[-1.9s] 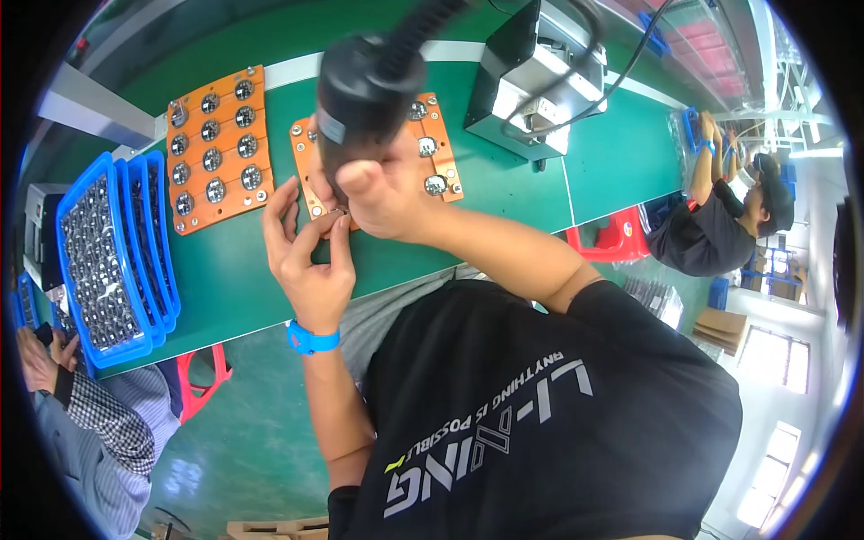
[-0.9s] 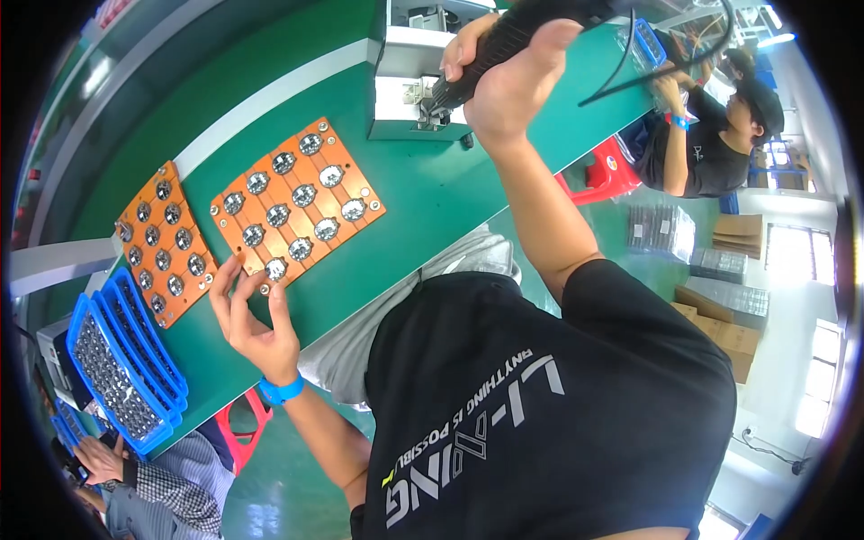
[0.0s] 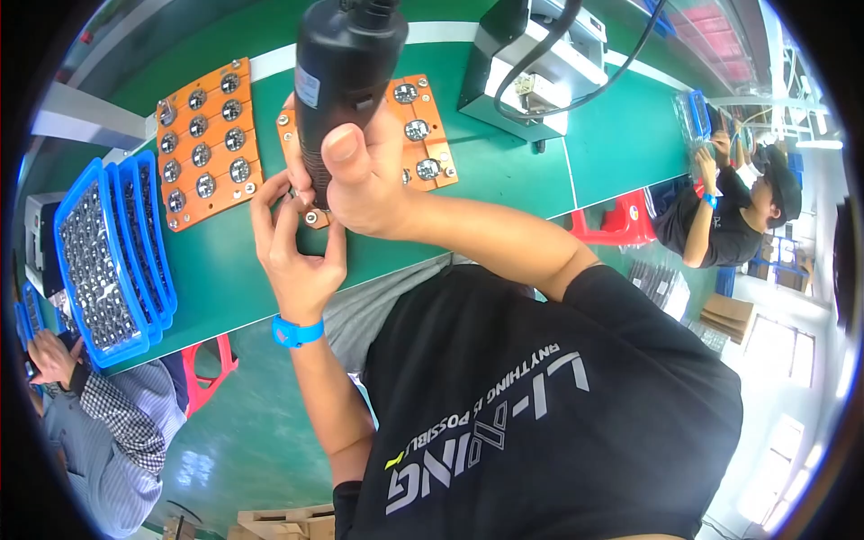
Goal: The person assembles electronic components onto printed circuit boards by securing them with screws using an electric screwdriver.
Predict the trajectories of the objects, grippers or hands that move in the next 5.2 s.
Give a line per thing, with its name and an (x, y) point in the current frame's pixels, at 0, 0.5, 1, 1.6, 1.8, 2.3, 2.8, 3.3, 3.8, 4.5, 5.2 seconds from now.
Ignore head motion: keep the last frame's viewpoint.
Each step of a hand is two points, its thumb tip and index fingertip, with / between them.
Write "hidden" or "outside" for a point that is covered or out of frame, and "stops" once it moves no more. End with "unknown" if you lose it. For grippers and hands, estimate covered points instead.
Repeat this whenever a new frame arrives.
black electric screwdriver: (342, 84) (305, 103) (282, 111) (634, 70) (624, 69) (548, 54) (477, 16) (532, 22) (599, 67) (618, 62) (537, 80)
orange fixture plate with round circuit boards: (373, 148) (373, 146) (365, 148) (383, 138) (382, 139) (375, 145) (369, 155) (379, 146) (383, 143) (382, 143) (390, 160)
left hand: (331, 217)/(310, 194) (330, 219)/(308, 190) (329, 224)/(302, 190) (427, 176)/(410, 151) (418, 161)/(406, 142) (404, 141)/(402, 134) (397, 143)/(397, 131) (400, 153)/(400, 128) (398, 145)/(402, 125) (391, 166)/(395, 130) (392, 178)/(400, 141)
right hand: (346, 142)/(286, 98) (310, 173)/(273, 115) (267, 187)/(267, 102) (654, 75)/(606, 40) (636, 72)/(593, 46) (567, 86)/(486, 30) (452, 48)/(431, 28) (545, 56)/(487, 9) (651, 52)/(608, 33) (660, 44)/(599, 24) (575, 83)/(491, 32)

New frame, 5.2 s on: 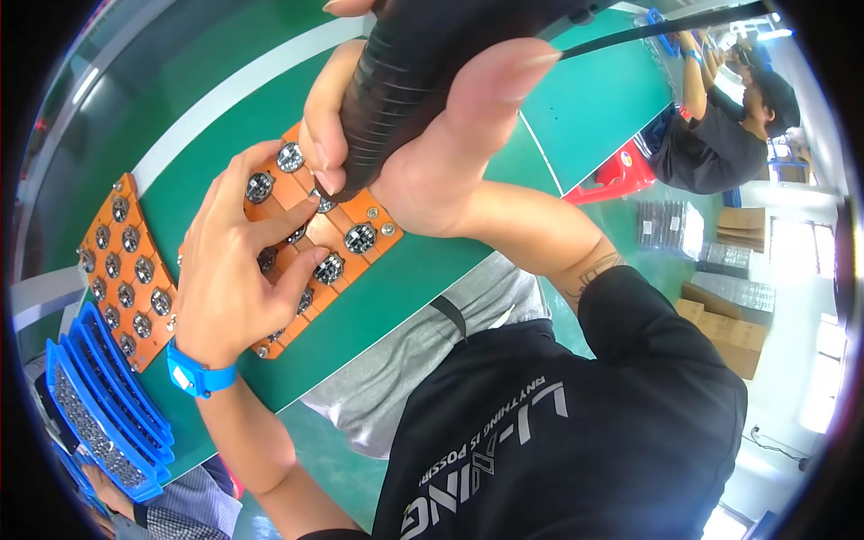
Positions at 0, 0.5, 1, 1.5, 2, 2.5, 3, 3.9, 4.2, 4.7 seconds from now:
black electric screwdriver: (412, 61) (351, 80) (262, 47) (597, 6) (534, 7) (268, 85) (213, 72) (541, 8) (378, 39) (242, 77)
orange fixture plate with round circuit boards: (300, 236) (298, 241) (287, 248) (290, 237) (290, 238) (285, 253) (285, 256) (288, 238) (288, 246) (284, 255)
left hand: (310, 256)/(303, 207) (307, 250)/(303, 210) (270, 265)/(269, 226) (283, 279)/(279, 233) (290, 279)/(280, 234) (297, 276)/(283, 238) (297, 278)/(282, 239) (279, 273)/(272, 237) stops
right hand: (472, 36)/(322, 20) (337, 91)/(297, 49) (225, 162)/(225, 101) outside outside (269, 213)/(211, 64) (164, 166)/(195, 113) outside outside/(289, 1) (224, 105)/(195, 98)

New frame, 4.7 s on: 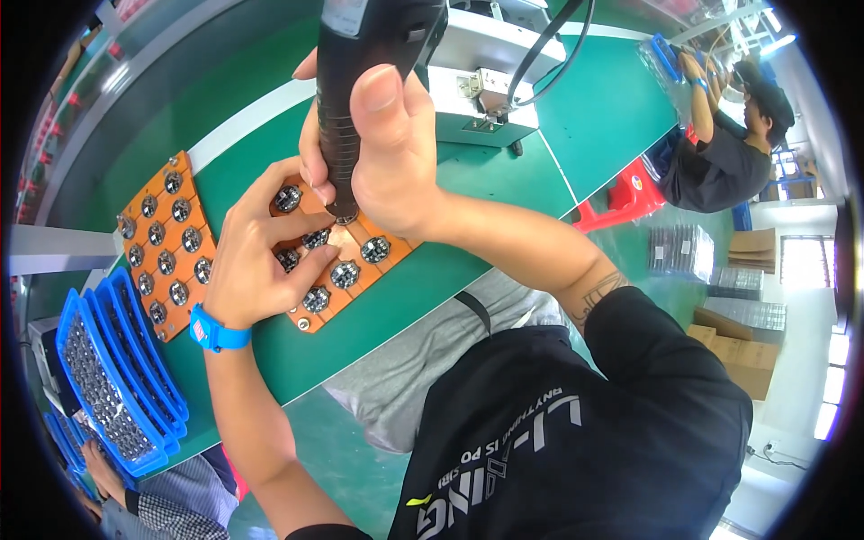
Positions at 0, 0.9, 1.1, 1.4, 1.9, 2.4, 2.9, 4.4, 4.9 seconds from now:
black electric screwdriver: (365, 61) (307, 74) (565, 42) (579, 43) (477, 57) (313, 96) (248, 82) (445, 72) (552, 49)
left hand: (330, 250)/(329, 221) (296, 229)/(290, 182) (293, 233)/(294, 174) (287, 235)/(290, 171) (296, 233)/(291, 169) (298, 231)/(285, 189) (296, 227)/(280, 199) (296, 238)/(292, 169) (291, 239)/(290, 168)
right hand: (392, 63)/(298, 75) (296, 132)/(284, 87) (636, 21)/outside (647, 45)/outside (522, 14)/(427, 8) (307, 169)/(255, 107) (213, 162)/(225, 113) (495, 8)/outside outside/(562, 5)

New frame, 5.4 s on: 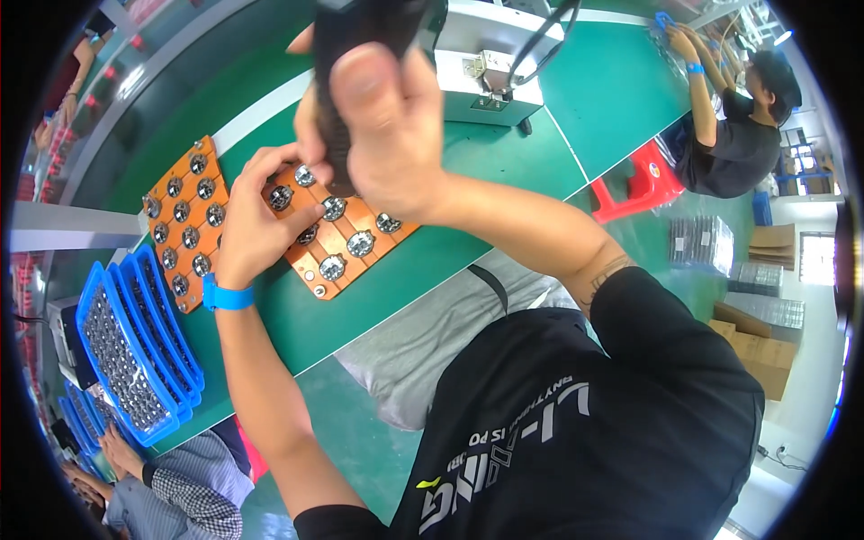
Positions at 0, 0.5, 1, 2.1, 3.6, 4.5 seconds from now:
black electric screwdriver: (354, 54) (296, 81) (231, 122) (524, 41) (319, 49) (507, 46)
orange fixture plate with round circuit boards: (344, 207) (341, 210) (350, 203) (373, 200) (365, 203) (373, 201)
left hand: (315, 212)/(308, 158) (308, 209)/(302, 175) (295, 198)/(289, 191) (307, 221)/(306, 150) (313, 224)/(310, 176) (315, 232)/(322, 154)
right hand: (353, 51)/(304, 47) (277, 124)/(258, 105) (222, 218)/(224, 140) outside (338, 54)/(278, 53) outside

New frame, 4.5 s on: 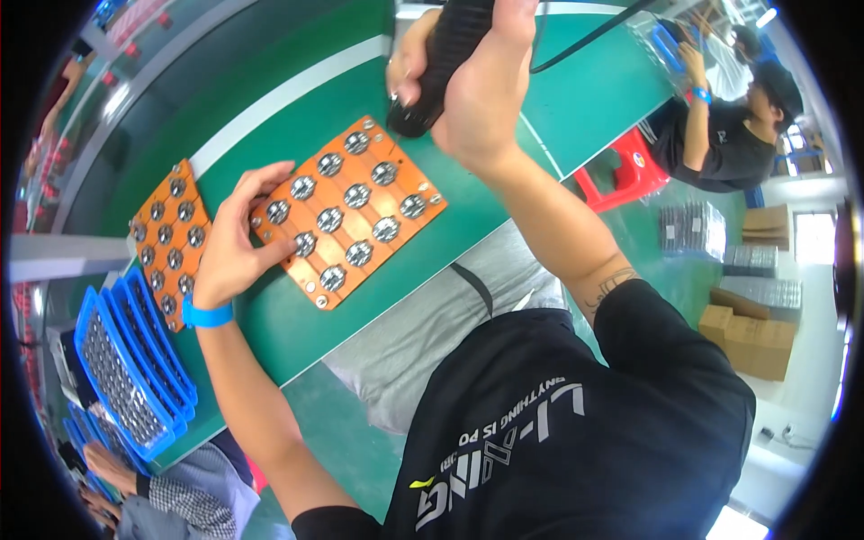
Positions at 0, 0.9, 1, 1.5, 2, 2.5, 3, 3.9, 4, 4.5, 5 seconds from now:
black electric screwdriver: (452, 47) (256, 140) (244, 142) (213, 160) (516, 10) (481, 26) (407, 45) (339, 31) (352, 22) (527, 18) (453, 34)
orange fixture plate with round circuit boards: (347, 211) (345, 216) (348, 214) (350, 209) (351, 207) (358, 225) stops
left hand: (293, 244)/(294, 167) (291, 242)/(289, 194) (284, 241)/(284, 200) (273, 226)/(273, 189) (349, 153)/(338, 119) (349, 183)/(355, 158) (363, 192)/(359, 166) (364, 188)/(362, 170) (364, 188)/(360, 171) (347, 195)/(354, 170) (341, 201)/(350, 173)
right hand: outside (244, 193)/(219, 161) (221, 225)/(214, 172) (199, 251)/(199, 167) outside outside (389, 42)/(374, 44) (302, 90)/(315, 42) (317, 73)/(323, 35) outside (496, 3)/(412, 2)

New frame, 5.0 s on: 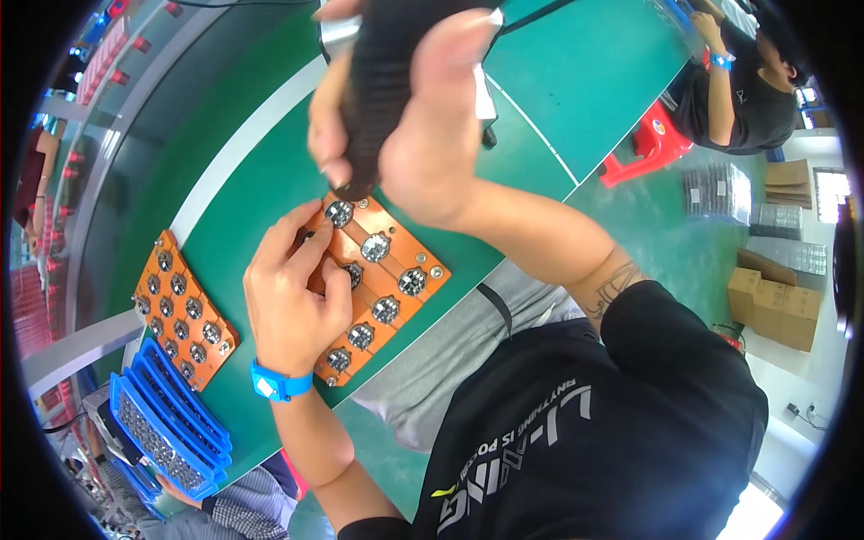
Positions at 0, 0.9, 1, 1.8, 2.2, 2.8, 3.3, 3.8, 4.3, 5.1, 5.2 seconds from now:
black electric screwdriver: (385, 67) (312, 84) (300, 85) (220, 115) (346, 52) (446, 25) (249, 150) (214, 156) (279, 68) (322, 83) (248, 119)
left hand: (324, 261)/(327, 227) (327, 262)/(329, 232) (328, 262)/(331, 236) (284, 264)/(289, 238) (313, 270)/(309, 249) (316, 267)/(308, 252) (324, 266)/(312, 249) (323, 267)/(311, 247) (320, 270)/(309, 250) (283, 289)/(295, 245) (285, 292)/(299, 246)
right hand: (432, 7)/(325, 26) (319, 128)/(259, 92) (295, 148)/(259, 105) (223, 203)/(213, 113) outside/(281, 27) outside (249, 243)/(212, 147) (201, 243)/(208, 177) (272, 126)/(222, 73) (303, 65)/(265, 57) (225, 196)/(210, 129)

